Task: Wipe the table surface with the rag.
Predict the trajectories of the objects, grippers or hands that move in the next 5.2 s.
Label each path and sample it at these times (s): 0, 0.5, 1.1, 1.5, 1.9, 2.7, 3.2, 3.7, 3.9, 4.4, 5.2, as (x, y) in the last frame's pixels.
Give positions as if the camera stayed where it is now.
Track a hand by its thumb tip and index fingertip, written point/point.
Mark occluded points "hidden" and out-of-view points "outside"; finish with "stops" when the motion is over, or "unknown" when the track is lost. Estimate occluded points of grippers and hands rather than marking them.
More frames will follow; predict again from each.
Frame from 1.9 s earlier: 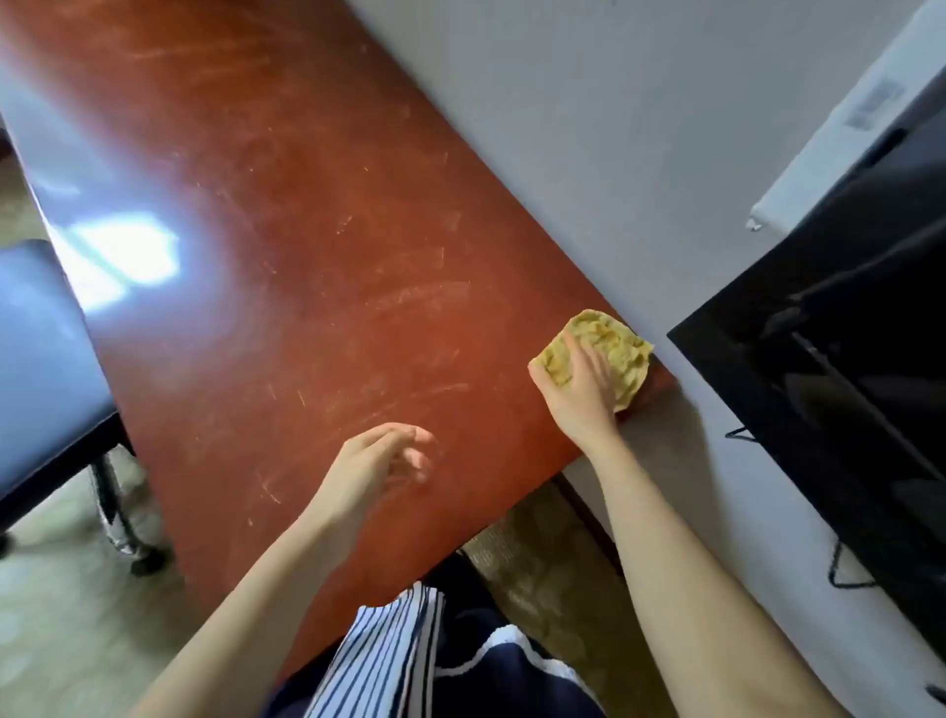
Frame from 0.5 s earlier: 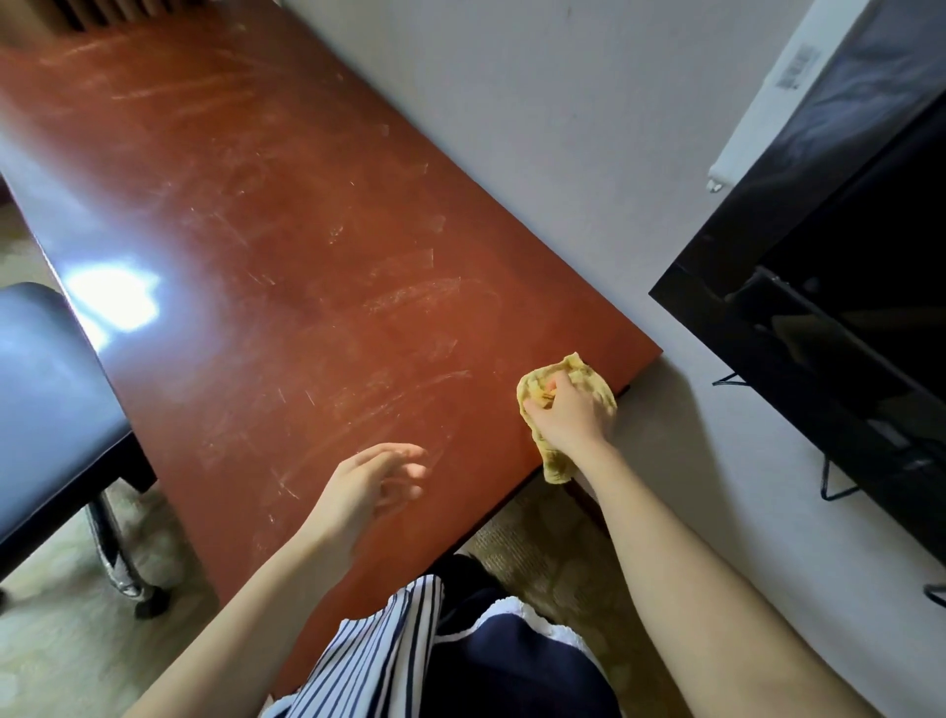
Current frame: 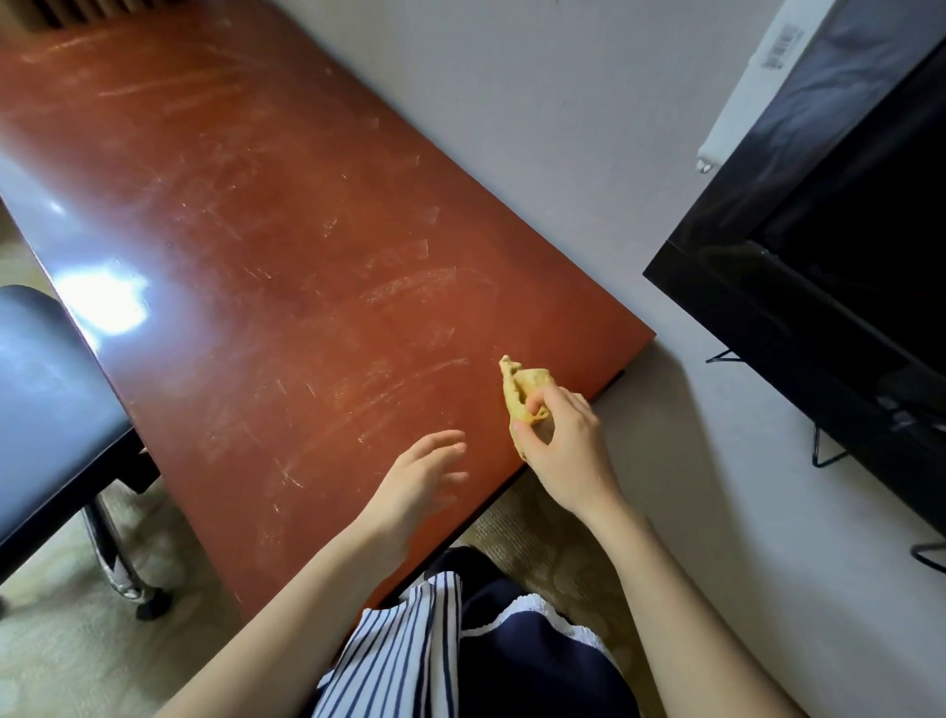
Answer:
yellow rag: (525, 397) (426, 449) (360, 426) (362, 444) (385, 466) (495, 433) (521, 355) (480, 432) (483, 434) (598, 348) (544, 384)
left hand: (461, 447)/(469, 438) (404, 433)/(429, 453) (334, 446)/(345, 406) (347, 435)/(372, 434) (357, 441)/(383, 428) (362, 474)/(377, 457) (365, 479)/(387, 465) (396, 490)/(415, 479) (399, 488)/(409, 470) (471, 498)/(460, 441) (469, 501)/(463, 445)
right hand: (516, 419)/(530, 423) (431, 470)/(454, 475) (362, 412)/(386, 417) (363, 474)/(377, 459) (401, 440)/(400, 417) (514, 411)/(498, 414) (523, 382)/(510, 356) (463, 487)/(445, 422) (472, 488)/(448, 430) (577, 378)/(578, 337) (534, 430)/(514, 386)

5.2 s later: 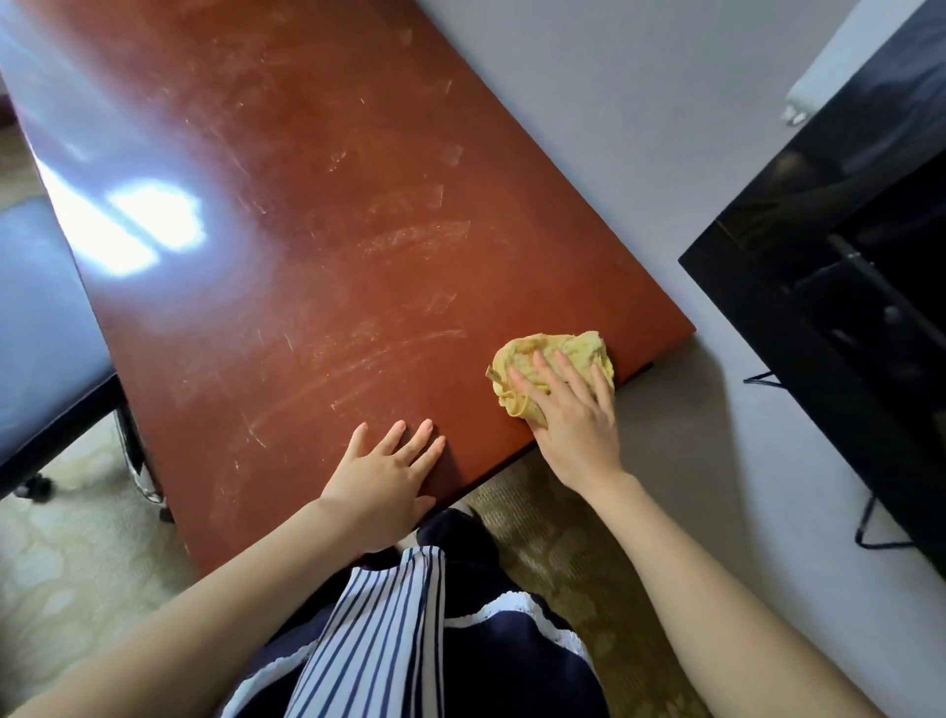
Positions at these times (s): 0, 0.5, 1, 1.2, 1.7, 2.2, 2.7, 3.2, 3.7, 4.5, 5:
yellow rag: (548, 372) (671, 315) (590, 284) (537, 336) (637, 341) (552, 315) (466, 426) (468, 422) (348, 442) (233, 504) (195, 548)
left hand: (437, 491)/(444, 427) (441, 489)/(448, 425) (436, 481)/(447, 423) (434, 483)/(445, 423) (440, 476)/(449, 417) (368, 495)/(335, 424) (304, 543)/(185, 510) (291, 545)/(199, 508) (270, 617)/(192, 512) (242, 642)/(142, 562) outside/(96, 658)
right hand: (529, 420)/(514, 368) (648, 321)/(662, 313) (540, 286)/(548, 264) (494, 366)/(491, 326) (607, 367)/(611, 327) (498, 327)/(506, 294) (472, 483)/(421, 441) (460, 464)/(440, 422) (321, 482)/(323, 445) (273, 524)/(231, 525) (240, 598)/(191, 599)

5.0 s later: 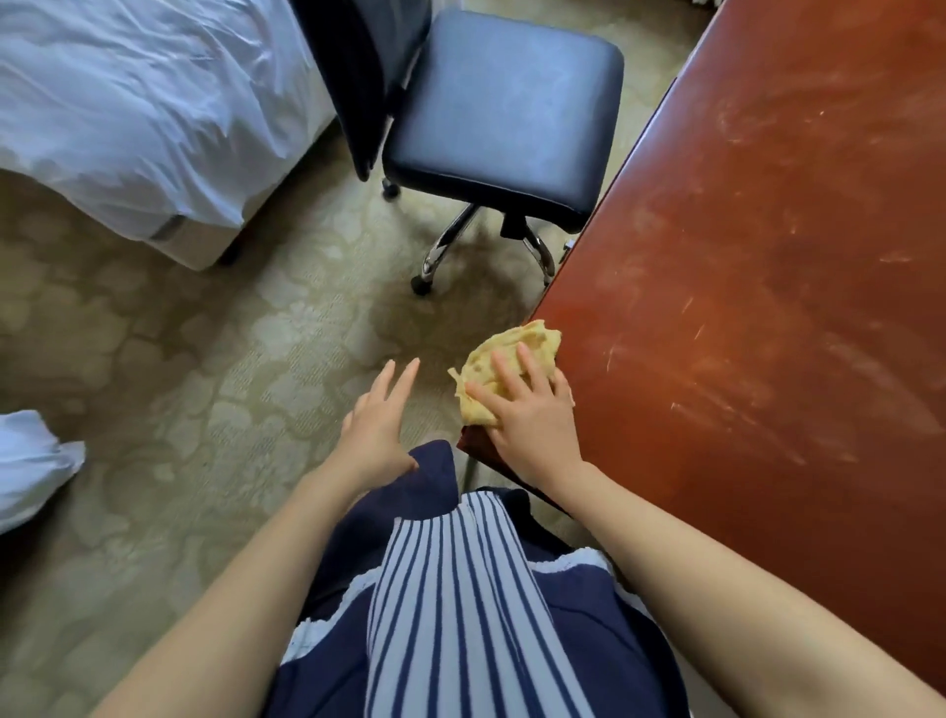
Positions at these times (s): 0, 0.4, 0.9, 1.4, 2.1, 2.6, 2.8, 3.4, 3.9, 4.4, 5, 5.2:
yellow rag: (506, 370) (552, 458) (637, 403) (593, 320) (706, 443) (704, 346) (633, 369) (606, 433) (583, 420) (604, 434) (610, 421) (612, 421)
left hand: (411, 467)/(415, 355) (490, 463)/(500, 343) (501, 464)/(530, 344) (484, 444)/(527, 341) (508, 447)/(528, 341) (517, 444)/(528, 342) stops
right hand: (487, 425)/(471, 390) (555, 507)/(530, 474) (629, 460)/(616, 410) (570, 356)/(564, 315) (690, 478)/(687, 439) (663, 355)/(679, 336) (590, 397)/(600, 360) (612, 476)/(613, 475) (582, 442)/(595, 427) (633, 466)/(633, 458) (640, 409)/(653, 385) (656, 446)/(656, 438)

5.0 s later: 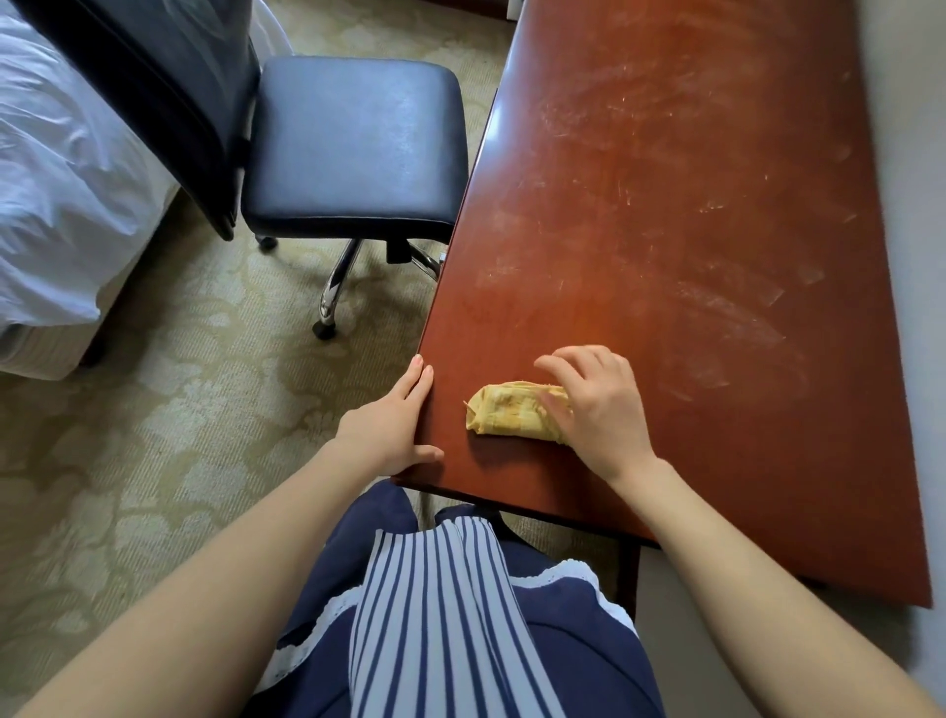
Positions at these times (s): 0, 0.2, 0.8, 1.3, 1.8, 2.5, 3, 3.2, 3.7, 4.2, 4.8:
yellow rag: (519, 410) (521, 410) (501, 409) (495, 408) (612, 414) (600, 318) (672, 425) (782, 438) (721, 332) (729, 438) (896, 467)
left hand: (444, 452)/(425, 359) (443, 452)/(425, 358) (438, 403)/(437, 349) (461, 354)/(476, 335) (500, 418)/(486, 313) (522, 422)/(486, 314) (537, 408)/(477, 315) (541, 416)/(480, 317) stops
right hand: (542, 391)/(546, 366) (565, 421)/(563, 413) (497, 429)/(503, 404) (479, 427)/(503, 409) (605, 443)/(621, 423) (595, 340)/(604, 325) (671, 455)/(684, 428) (768, 458)/(790, 440) (710, 346)/(727, 332) (718, 467)/(739, 447) (872, 476)/(893, 475)

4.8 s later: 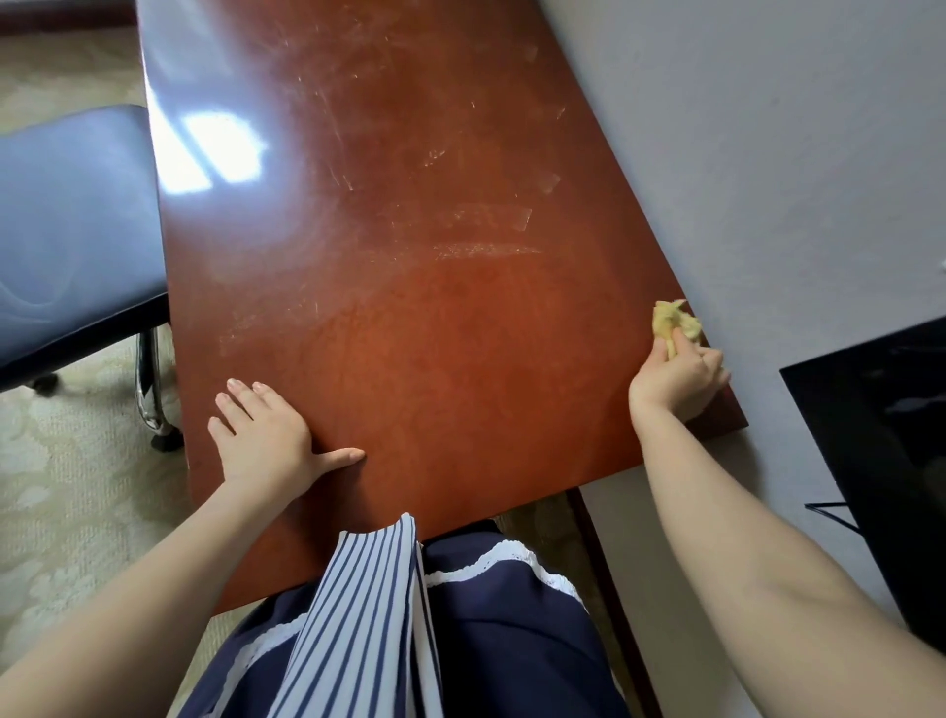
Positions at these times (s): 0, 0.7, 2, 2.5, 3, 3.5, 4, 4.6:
yellow rag: (676, 324) (434, 432) (354, 470) (291, 300) (188, 425) (322, 508) (295, 306) (186, 368)
left hand: (364, 451)/(250, 383) (322, 465)/(256, 375) (253, 537)/(193, 431) (236, 498)/(190, 434) (167, 481)/(148, 425) (207, 484)/(189, 406) (196, 474)/(188, 404) (171, 469)/(196, 403)
right hand: (662, 342)/(678, 331) (453, 454)/(443, 431) (378, 471)/(362, 467) (307, 309)/(300, 292) (213, 448)/(193, 428) (348, 539)/(326, 508) (313, 321)/(306, 302) (209, 388)/(195, 371)

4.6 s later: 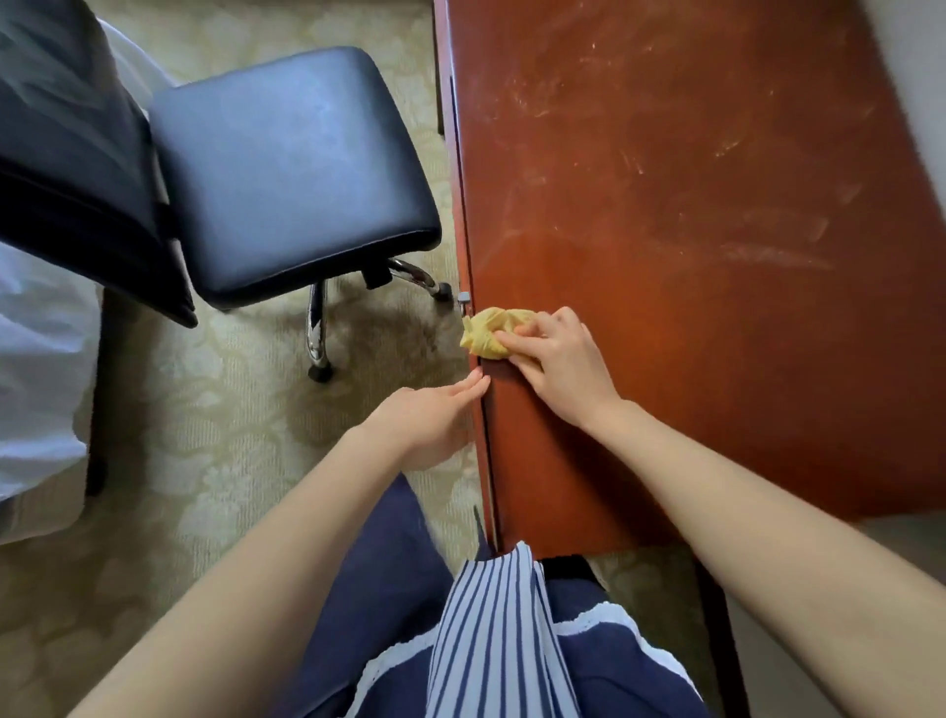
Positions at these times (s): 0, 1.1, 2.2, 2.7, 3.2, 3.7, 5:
yellow rag: (497, 332) (615, 425) (560, 235) (670, 329) (865, 303) (760, 249) (845, 221)
left hand: (473, 422)/(494, 365) (481, 364)/(516, 354) (624, 204)/(673, 183) (653, 278)/(713, 268) (656, 282)/(692, 294) stops
right hand: (515, 355)/(502, 336) (598, 457)/(622, 438) (546, 251)/(557, 238) (650, 351)/(675, 332) (858, 313)/(880, 314) (743, 272)/(757, 252) (844, 241)/(854, 223)

